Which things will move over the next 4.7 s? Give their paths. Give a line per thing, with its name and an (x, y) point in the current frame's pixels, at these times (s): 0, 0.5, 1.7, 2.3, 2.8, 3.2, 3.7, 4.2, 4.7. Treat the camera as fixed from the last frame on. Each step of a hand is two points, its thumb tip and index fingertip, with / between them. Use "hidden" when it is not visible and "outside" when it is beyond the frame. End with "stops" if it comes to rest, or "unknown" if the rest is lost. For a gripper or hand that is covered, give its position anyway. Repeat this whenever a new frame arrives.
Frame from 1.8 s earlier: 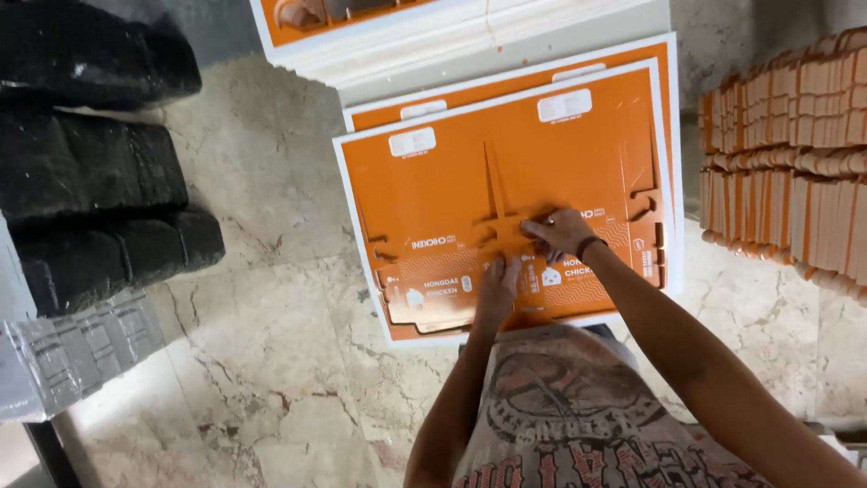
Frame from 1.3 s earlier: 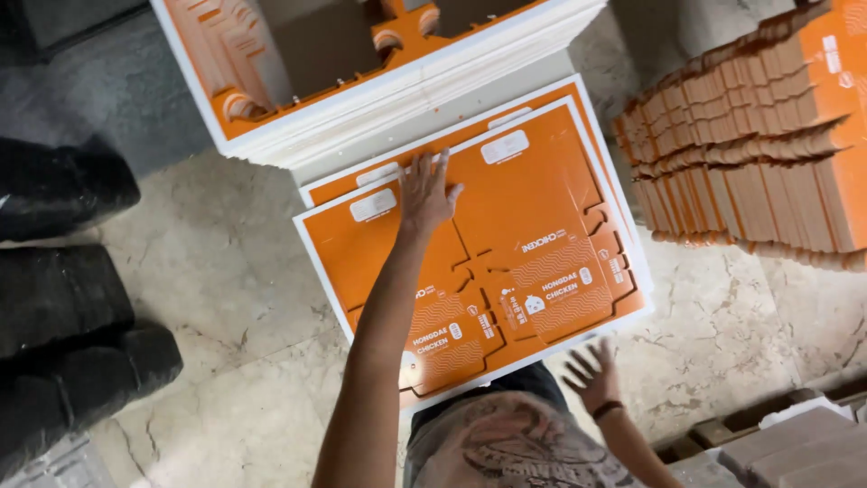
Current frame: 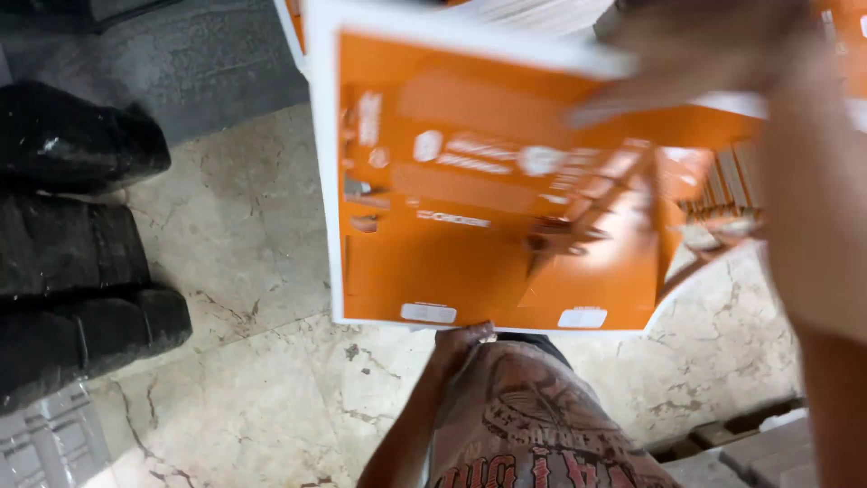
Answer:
orange die-cut cardboard sheets with white border: (549, 217) (492, 218) (504, 201) (495, 196) (494, 189) (499, 187) (513, 182) (501, 198) (504, 197)
left hand: (492, 324)/(491, 317) (407, 338)/(400, 331) (605, 240)/(602, 214) (632, 233)/(638, 194) (640, 228)/(630, 185) (639, 229)/(627, 182) (631, 228)/(625, 190) (543, 271)/(583, 255) (558, 268)/(580, 269)
right hand: (589, 56)/(589, 18) (646, 216)/(664, 216) (647, 248)/(653, 227) (646, 247)/(656, 225) (642, 243)/(651, 235) (642, 247)/(656, 250) (660, 259)/(674, 263) (609, 258)/(597, 282) (594, 261)/(587, 282)

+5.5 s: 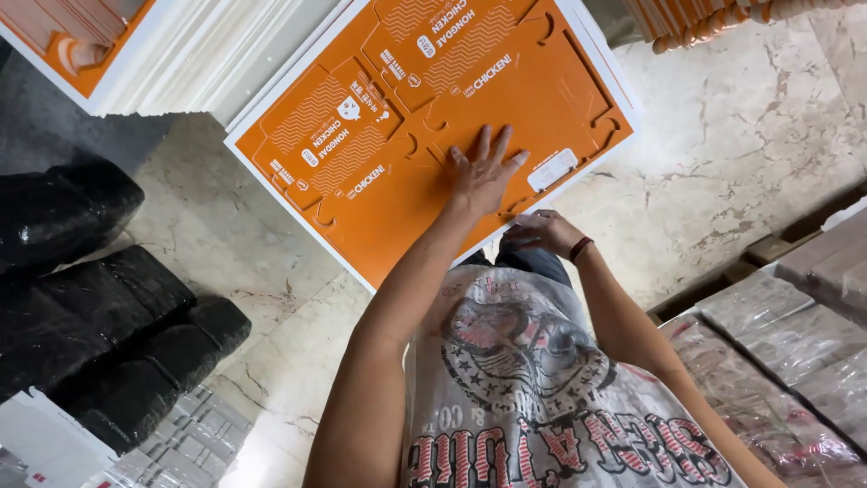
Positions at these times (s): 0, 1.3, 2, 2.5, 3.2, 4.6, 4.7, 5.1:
orange die-cut cardboard sheets with white border: (423, 136) (431, 133) (422, 132) (424, 132) (475, 109) (471, 94) stops
orange flat chicken box blanks: hidden (507, 88) (528, 79) outside outside outside outside outside
left hand: (490, 185)/(527, 155) (514, 199)/(524, 163) (494, 206)/(493, 168) (548, 206)/(553, 180) (642, 140)/(608, 120) outside outside outside
right hand: (514, 216)/(519, 229) (599, 172)/(624, 158) (588, 126)/(586, 132) outside outside outside outside outside

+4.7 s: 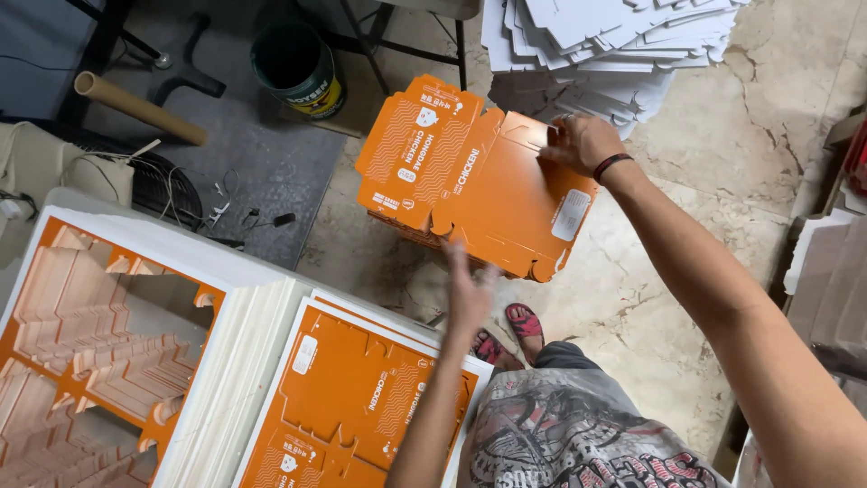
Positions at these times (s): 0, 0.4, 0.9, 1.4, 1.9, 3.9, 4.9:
orange die-cut cardboard sheets with white border: (345, 434) (345, 434) (345, 434) (345, 434) (345, 434) (345, 434) (336, 468)
orange flat chicken box blanks: (480, 179) (480, 181) (477, 185) (532, 218) (793, 183) hidden hidden
left hand: (494, 259)/(449, 234) (535, 286)/(491, 247) (510, 282)/(465, 251) (474, 295)/(464, 274) (711, 236)/(691, 265) unknown
right hand: (545, 150)/(555, 133) (544, 156)/(553, 131) (541, 149)/(541, 128) (654, 253)/(645, 256) (838, 316)/(803, 336) (566, 405)/(567, 387) (445, 466)/(452, 469)

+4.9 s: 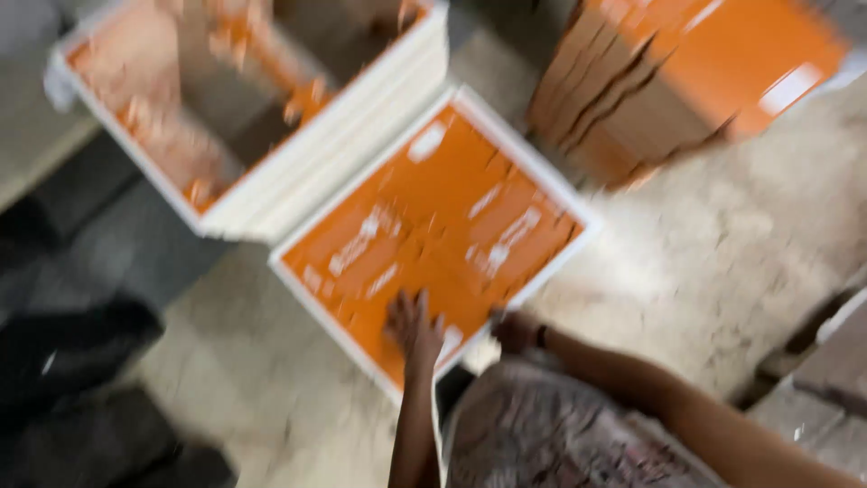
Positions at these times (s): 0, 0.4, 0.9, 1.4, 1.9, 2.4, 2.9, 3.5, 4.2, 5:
orange die-cut cardboard sheets with white border: (431, 244) (416, 241) (427, 243) (444, 237) (428, 236) (432, 228) (441, 216) (439, 217) (429, 238) (415, 238)
left hand: (442, 317)/(424, 291) (429, 340)/(422, 309) (389, 368)/(368, 369) (407, 375)/(401, 364) (388, 370)/(362, 365) (492, 284)/(495, 260) (517, 282)/(525, 259) (515, 287)/(523, 273) (462, 276)/(449, 250) (456, 309)/(427, 275)
right hand: (492, 316)/(494, 324) (503, 307)/(515, 308) (534, 302)/(544, 300) (531, 305)/(517, 311) (518, 298)/(503, 304) (506, 293)/(510, 299) (507, 297)/(504, 300) (503, 302)/(505, 310) (497, 292)/(491, 301) (483, 308)/(491, 310)

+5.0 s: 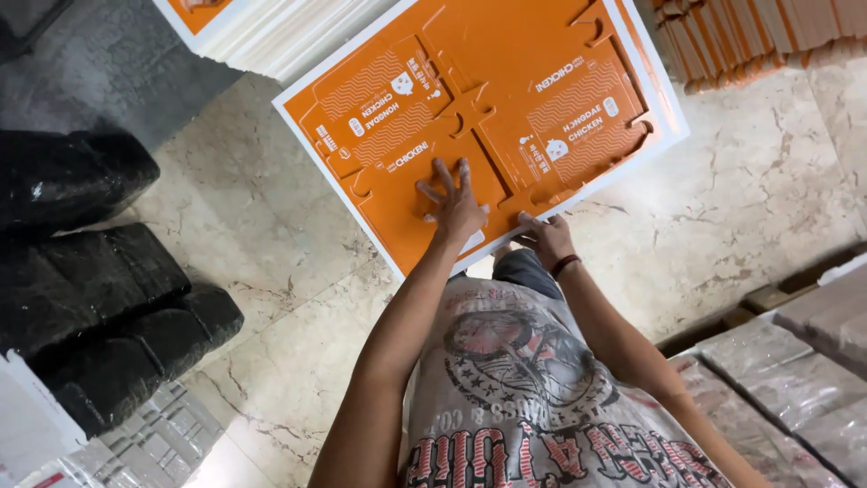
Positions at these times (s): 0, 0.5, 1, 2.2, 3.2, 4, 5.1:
left hand: (487, 206)/(461, 162) (489, 219)/(467, 165) (501, 218)/(465, 164) (474, 233)/(465, 177) (434, 251)/(465, 221) (444, 266)/(481, 231) (435, 240)/(474, 223)
right hand: (517, 210)/(523, 212) (516, 207)/(533, 215) (529, 202)/(529, 213) (478, 222)/(505, 225) (520, 218)/(515, 232) (462, 266)/(470, 283) (441, 276)/(440, 287)

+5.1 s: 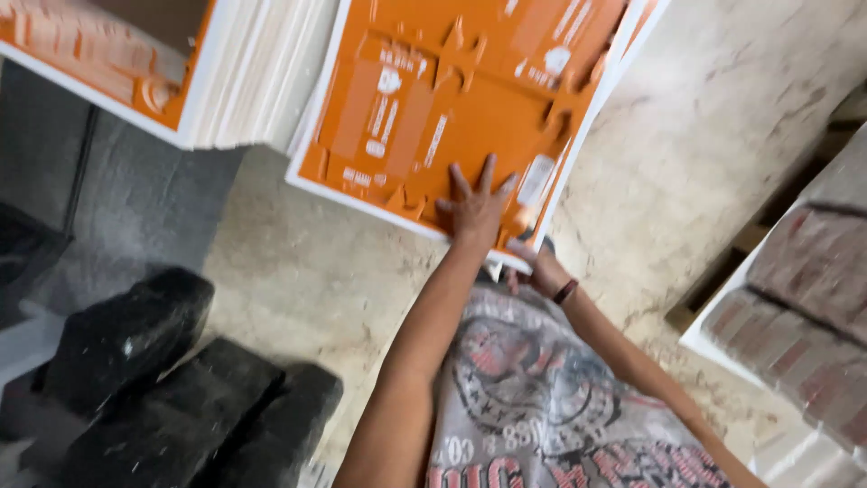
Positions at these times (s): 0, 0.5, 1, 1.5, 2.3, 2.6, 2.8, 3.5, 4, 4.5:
orange die-cut cardboard sheets with white border: (467, 65) (470, 57) (475, 60) (465, 54) (468, 62) (469, 60) (469, 59) (475, 43) (507, 48) outside
left hand: (484, 210)/(514, 175) (447, 220)/(414, 196) (438, 216)/(391, 199) (424, 214)/(386, 199) (427, 208)/(390, 202) (430, 214)/(391, 203) (426, 213)/(390, 201) (406, 230)/(369, 214) (440, 204)/(410, 191) (356, 214)/(296, 182)
right hand: (507, 243)/(510, 255) (593, 187)/(593, 196) outside outside outside outside outside outside outside outside

